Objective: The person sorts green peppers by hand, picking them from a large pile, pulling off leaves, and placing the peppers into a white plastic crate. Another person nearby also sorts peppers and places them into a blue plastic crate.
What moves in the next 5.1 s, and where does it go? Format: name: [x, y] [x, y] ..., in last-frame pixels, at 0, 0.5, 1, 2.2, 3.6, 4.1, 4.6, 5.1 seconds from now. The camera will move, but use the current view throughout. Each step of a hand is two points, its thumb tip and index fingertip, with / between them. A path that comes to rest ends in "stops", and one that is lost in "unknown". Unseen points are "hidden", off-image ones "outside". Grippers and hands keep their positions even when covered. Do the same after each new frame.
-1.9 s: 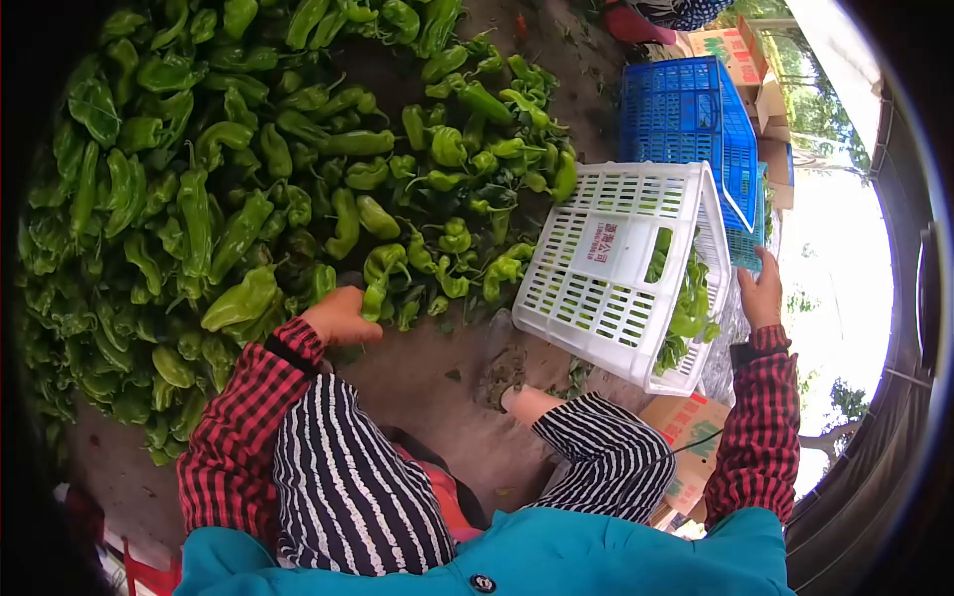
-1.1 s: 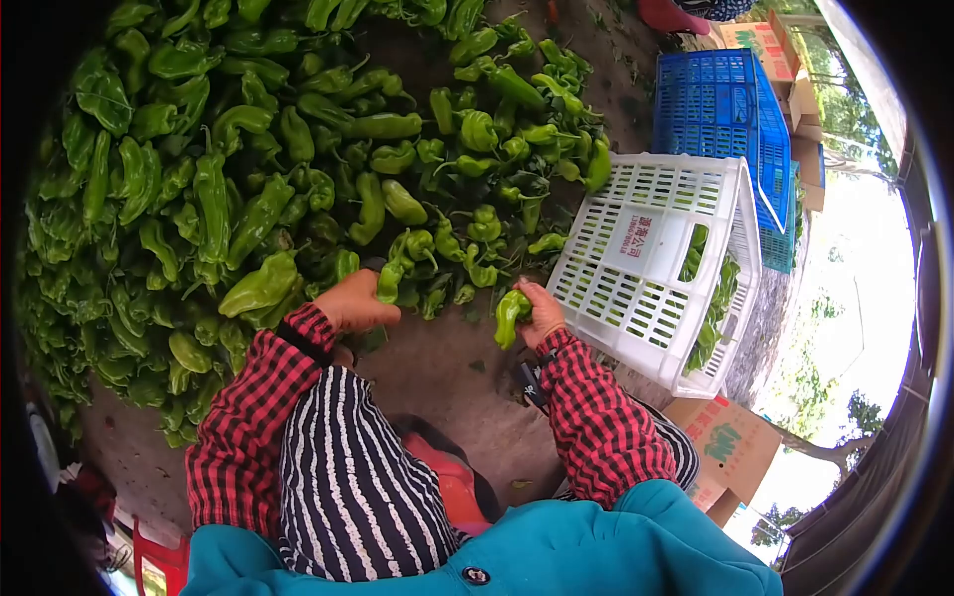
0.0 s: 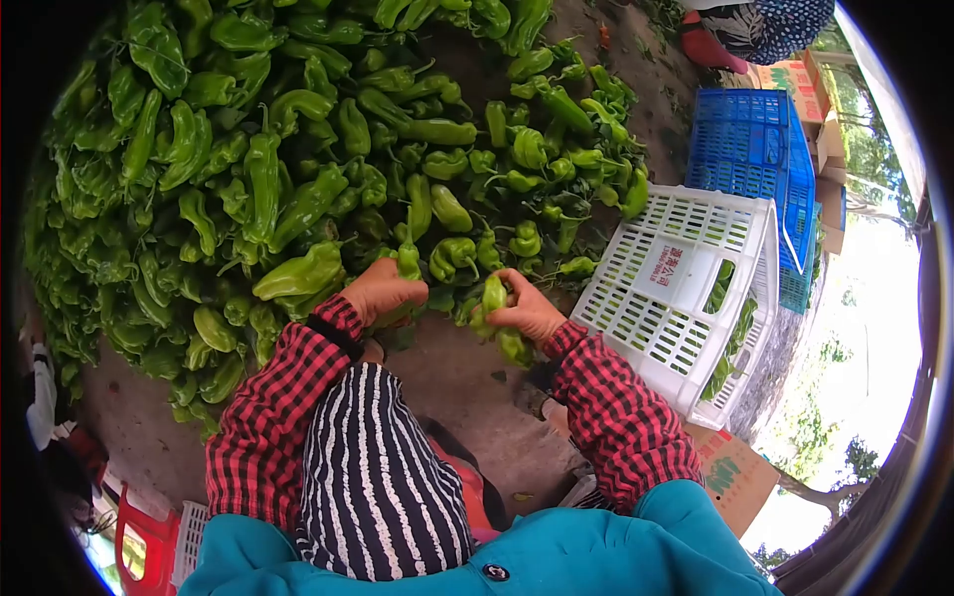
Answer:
tapered green pepper with stem: [408, 262] [409, 251] [413, 255] [451, 294] [497, 262] hidden hidden hidden
short light green pepper: [511, 344] [529, 316] [527, 381] [716, 418] [536, 380] [682, 400] hidden hidden
curved light green pepper: [492, 297] [507, 272] [515, 330] [729, 346] [514, 316] [685, 336] hidden hidden
blocky green pepper: [452, 256] [477, 254] [473, 287] [664, 282] hidden hidden hidden hidden
pointed green pepper: hidden hidden hidden hidden hidden [472, 247] [437, 204] [422, 234]
glossy green pepper: hidden hidden hidden hidden hidden hidden [459, 269] [479, 246]
left hand: [427, 297]/[424, 288] [430, 288]/[434, 258] [449, 292]/[468, 248] [456, 243]/[473, 272] [497, 331]/[513, 315] [437, 300]/[439, 280] [440, 243]/[440, 241] [429, 262]/[425, 268]
right hand: [489, 317]/[486, 276] [525, 270]/[509, 254] [515, 367]/[495, 336] [736, 370]/[733, 329] [533, 329]/[516, 310] [698, 356]/[694, 329] [565, 303]/[563, 289] [491, 278]/[472, 269]

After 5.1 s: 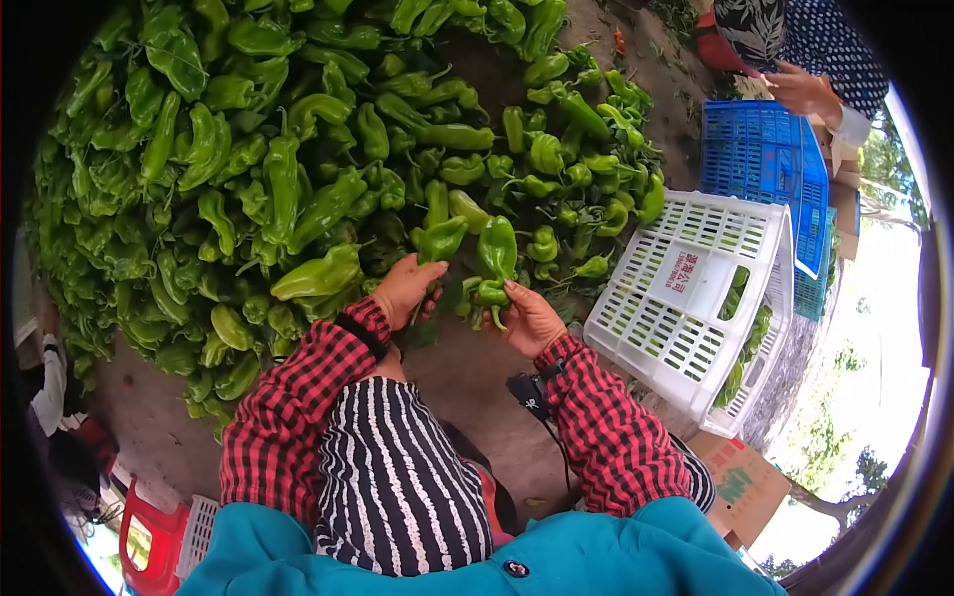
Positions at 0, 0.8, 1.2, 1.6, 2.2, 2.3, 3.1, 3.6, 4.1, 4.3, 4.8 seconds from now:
glossy green pepper: [496, 250] [770, 334] hidden hidden hidden hidden hidden hidden hidden hidden hidden
smooth pale green pepper: [468, 210] [468, 210] [470, 224] [481, 227] stops
straight green pepper: [437, 201] [434, 204] [437, 303] [420, 316] [442, 267] [444, 265] [504, 268] [843, 230] hidden hidden hidden
bunch of small green peppers: hidden hidden hidden [425, 215] [506, 284] [490, 303] [496, 323] [867, 242] hidden hidden hidden
wrinkled round green pepper: [547, 153] [547, 153] [547, 153] [547, 153] [547, 153] [547, 153] [547, 153] [547, 153] [547, 153] [546, 150] [562, 182]
left hand: [446, 266]/[442, 271] [438, 248]/[445, 220] [428, 337]/[443, 294] [411, 341]/[416, 297] [427, 295]/[439, 250] [427, 294]/[438, 250] [430, 278]/[426, 273] [442, 307]/[440, 299] [423, 303]/[421, 295] [413, 295]/[411, 288] [432, 291]/[428, 282]
right hand: [508, 282]/[489, 273] [799, 364]/[834, 341] [483, 239]/[479, 218] [413, 227]/[421, 221] [518, 286]/[508, 257] [506, 301]/[492, 265] [519, 293]/[501, 276] [868, 256]/[862, 241] [557, 171]/[566, 137] [532, 195]/[529, 161] [619, 197]/[600, 177]

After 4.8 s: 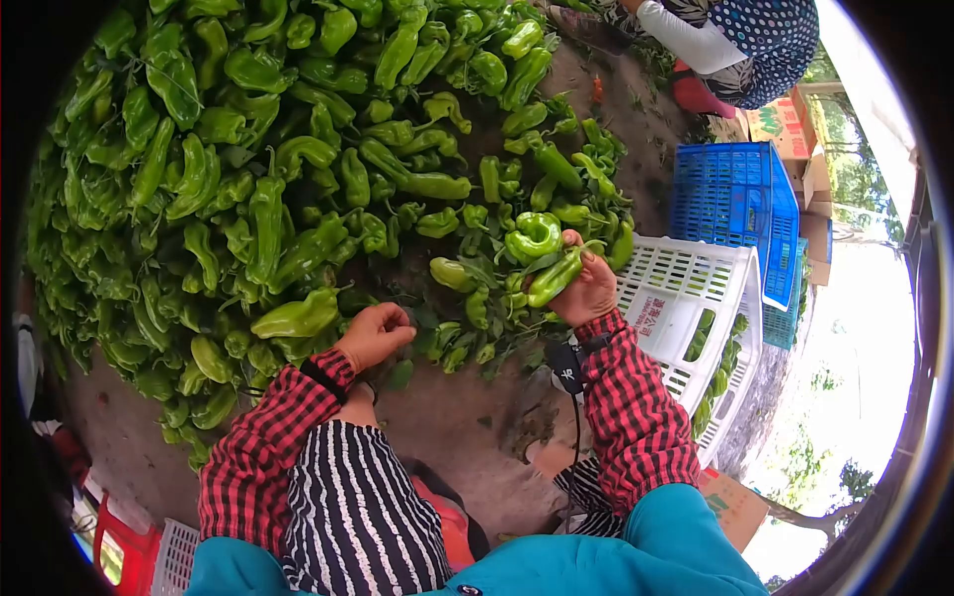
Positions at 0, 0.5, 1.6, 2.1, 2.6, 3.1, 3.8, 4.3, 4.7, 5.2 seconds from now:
smooth pale green pepper: [453, 274] [453, 274] [522, 299] [818, 266] hidden hidden hidden hidden hidden hidden
wrinkled round green pepper: [534, 237] [388, 314] [500, 306] [798, 270] hidden hidden hidden hidden hidden hidden
slim green pepper: [555, 277] [483, 342] [497, 363] [793, 311] hidden hidden hidden hidden hidden hidden
long green pepper: [437, 186] [437, 186] [437, 186] [437, 186] [437, 186] [437, 186] [437, 186] [424, 222] [414, 251] [446, 266]
bunch of twisted green peppers: hidden hidden hidden hidden hidden hidden [485, 227] [409, 224] [416, 302] [496, 301]
left hand: [407, 337]/[403, 328] [408, 318]/[387, 301] [419, 328]/[422, 318] [422, 358]/[418, 326] [415, 338]/[420, 298] [405, 333]/[405, 299] [390, 324]/[384, 292] [384, 322]/[379, 292] stops
right hand: [587, 252]/[570, 233] [479, 343]/[473, 318] [524, 314]/[480, 291] [830, 279]/[804, 260] [613, 246]/[614, 233] [602, 212]/[599, 203] [484, 247]/[493, 217] [413, 228]/[447, 175] [426, 313]/[436, 242] [495, 304]/[468, 273]

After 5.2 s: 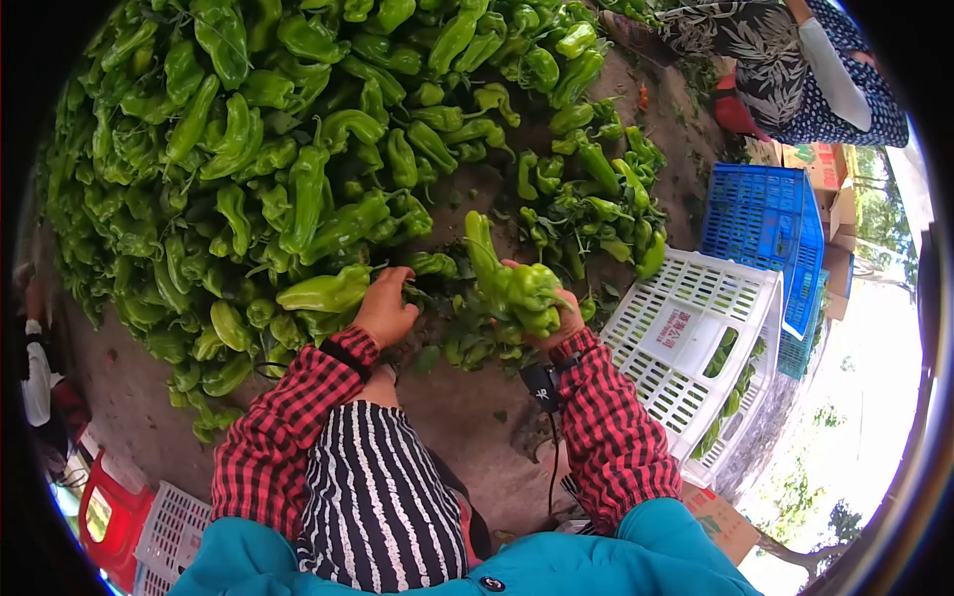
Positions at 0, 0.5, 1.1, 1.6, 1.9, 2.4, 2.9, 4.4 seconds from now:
long green pepper: [484, 256] [458, 277] [449, 271] [463, 280] [484, 283] [503, 310] [500, 311] [764, 368]
bunch of twisted green peppers: [532, 297] [496, 382] [542, 321] [548, 347] [590, 341] [785, 326] [831, 299] hidden
small dark green pepper: hidden hidden hidden hidden hidden hidden [610, 315] [586, 312]
left hand: [413, 306]/[411, 277] [440, 280]/[474, 286] [437, 268]/[467, 291] [453, 289]/[479, 309] [487, 317]/[497, 310] [488, 355]/[497, 335] [483, 354]/[487, 336] [458, 381]/[450, 370]
right hand: [533, 299]/[506, 265] [497, 385]/[481, 288] [565, 324]/[544, 293] [582, 355]/[539, 310] [596, 347]/[590, 317] [796, 334]/[786, 315] [828, 303]/[824, 300] [577, 309]/[589, 302]

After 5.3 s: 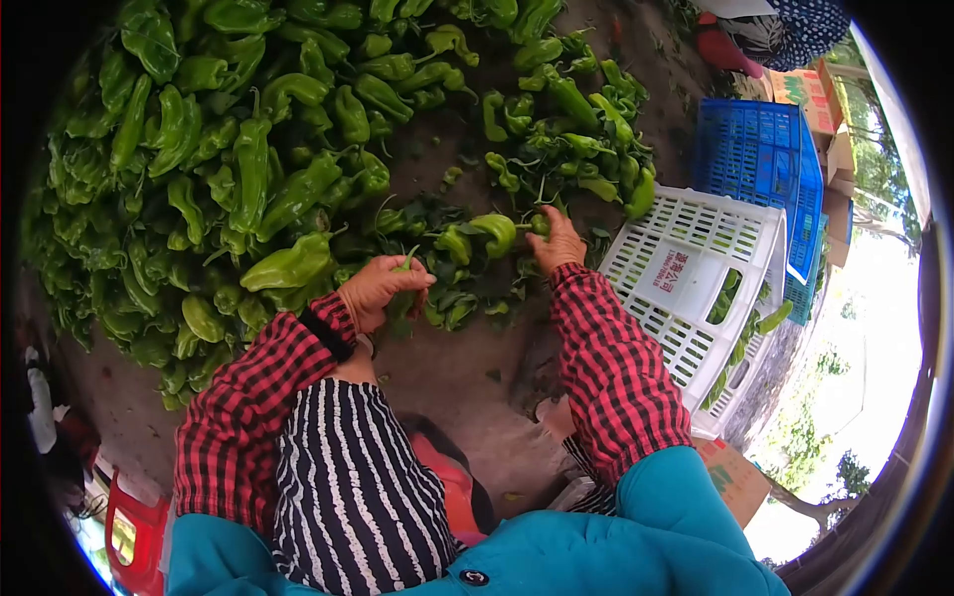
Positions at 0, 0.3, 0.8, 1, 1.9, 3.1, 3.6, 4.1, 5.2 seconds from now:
small round green pepper: [540, 223] [552, 261] [429, 296] [414, 298] [421, 284] [424, 281] [498, 305] [781, 384] hidden
bent green pepper with stem: [495, 231] [495, 231] [438, 149] [443, 160] [497, 233] [460, 268] [538, 314] [789, 406] hidden
left hand: [429, 280]/[426, 279] [433, 277]/[436, 272] [413, 286]/[427, 269] [408, 291]/[413, 275] [405, 274]/[418, 259] [405, 232]/[444, 242] [390, 244]/[394, 207] [392, 247]/[387, 210] [298, 247]/[327, 215]
right hand: [538, 244]/[539, 208] [566, 265]/[561, 244] [444, 190]/[437, 156] [449, 178]/[438, 142] [501, 237]/[501, 210] [409, 312]/[461, 253] [561, 321]/[527, 287] [807, 419]/[800, 386] [459, 294]/[465, 247]

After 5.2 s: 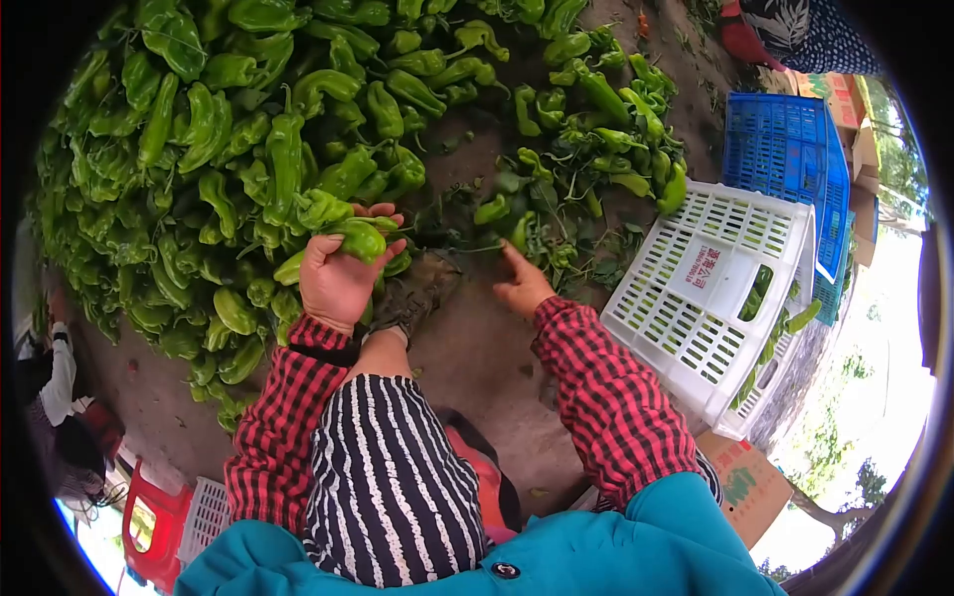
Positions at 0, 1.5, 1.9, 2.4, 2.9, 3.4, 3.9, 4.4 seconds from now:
handful of green peppers: [346, 226] [431, 232] [442, 256] [425, 231] [425, 232] [448, 234] [458, 242] [469, 261]
broad dark green pepper: [602, 98] [602, 98] [602, 98] [602, 98] [585, 128] [597, 199] [578, 223] [876, 253]
left hand: [334, 240]/[364, 208] [457, 250]/[465, 217] [453, 272]/[460, 235] [427, 233]/[449, 222] [428, 236]/[450, 226] [457, 247]/[468, 215] [468, 254]/[480, 233] [482, 275]/[492, 255]
right hand: [494, 288]/[500, 242] [534, 192]/[541, 173] [512, 225]/[510, 206] [569, 182]/[573, 156] [588, 149]/[606, 116] [628, 228]/[573, 198] [587, 259]/[550, 228] [872, 266]/[866, 265]

